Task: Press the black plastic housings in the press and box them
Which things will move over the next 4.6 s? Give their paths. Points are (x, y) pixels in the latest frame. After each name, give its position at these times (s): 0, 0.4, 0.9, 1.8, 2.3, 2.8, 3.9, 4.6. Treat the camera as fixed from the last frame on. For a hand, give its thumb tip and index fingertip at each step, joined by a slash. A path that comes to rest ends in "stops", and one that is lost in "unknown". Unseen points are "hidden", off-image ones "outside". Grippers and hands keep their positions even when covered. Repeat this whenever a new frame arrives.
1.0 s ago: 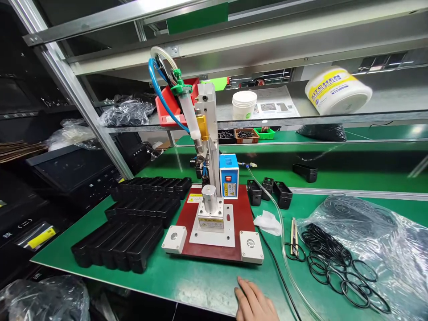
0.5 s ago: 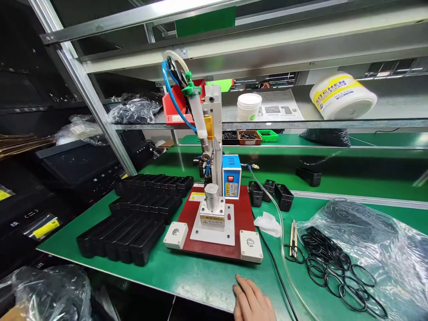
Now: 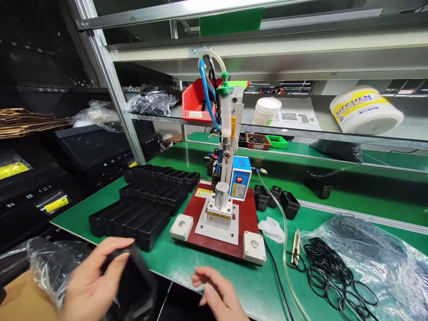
ribbed black plastic housing: hidden (218, 256) (223, 238) (223, 184) (225, 187) stops
right hand: (207, 287)/(196, 275) (233, 255)/(219, 252) (235, 252)/(242, 228) (232, 179)/(229, 181) (228, 187)/(227, 185) (229, 191)/(227, 187) unknown

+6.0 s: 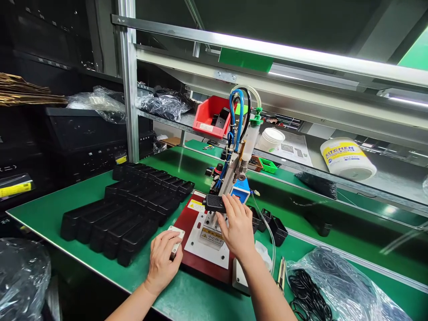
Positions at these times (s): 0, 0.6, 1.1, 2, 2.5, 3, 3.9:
right hand: (220, 212)/(222, 198) (239, 250)/(242, 239) (241, 290)/(242, 271) (241, 283)/(242, 274) (238, 285)/(242, 269) (239, 285)/(244, 268) (239, 284)/(241, 269)

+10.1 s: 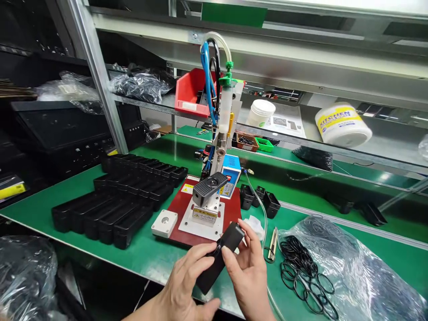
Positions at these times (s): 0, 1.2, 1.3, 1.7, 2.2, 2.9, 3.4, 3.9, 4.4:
ribbed black plastic housing: (210, 185) (210, 185) (210, 185) (212, 188) (212, 188) (213, 188) (213, 188) (214, 185) (215, 268)
black plastic shell with round hole: (220, 257) (210, 180) (210, 180) (212, 180) (212, 181) (212, 181) (213, 182) (213, 178) (218, 260)
left hand: (210, 286)/(211, 261) (213, 187)/(202, 172) (208, 182)/(202, 169) (204, 170)/(207, 170) (202, 171)/(207, 169) (202, 172)/(207, 173) (202, 170)/(207, 167) (199, 165)/(204, 166) (220, 298)/(238, 262)
right hand: (226, 248)/(239, 224) (221, 171)/(220, 174) (222, 174)/(222, 177) (224, 175)/(218, 172) (227, 177)/(219, 173) (227, 177)/(219, 175) (228, 176)/(221, 174) (232, 173)/(223, 170) (236, 257)/(219, 245)

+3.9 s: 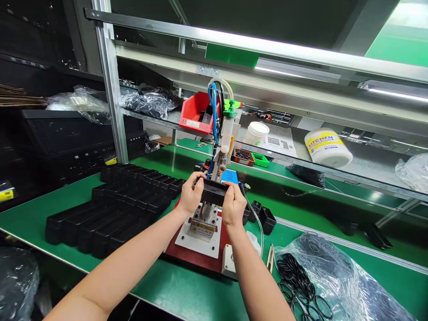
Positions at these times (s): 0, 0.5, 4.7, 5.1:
ribbed black plastic housing: (213, 198) (220, 285) hidden hidden
black plastic shell with round hole: (213, 192) (218, 272) hidden hidden
ribbed black plastic housing: hidden hidden outside (45, 320)
left hand: (201, 179)/(205, 180) (218, 311)/(236, 275) outside (68, 253)/(74, 250)
right hand: (231, 188)/(222, 185) (235, 268)/(219, 257) unknown

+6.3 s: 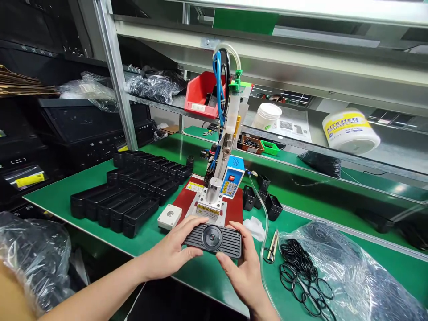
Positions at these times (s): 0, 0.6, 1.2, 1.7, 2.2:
ribbed black plastic housing: (213, 238) (221, 180) (219, 183) stops
left hand: (201, 249)/(209, 221) (213, 170)/(216, 170) (206, 172)/(213, 173) (207, 173)/(213, 175) (196, 221)/(195, 208)
right hand: (220, 252)/(230, 226) (225, 183)/(228, 176) (222, 189)/(224, 179) (223, 190)/(225, 181) (273, 248)/(275, 245)

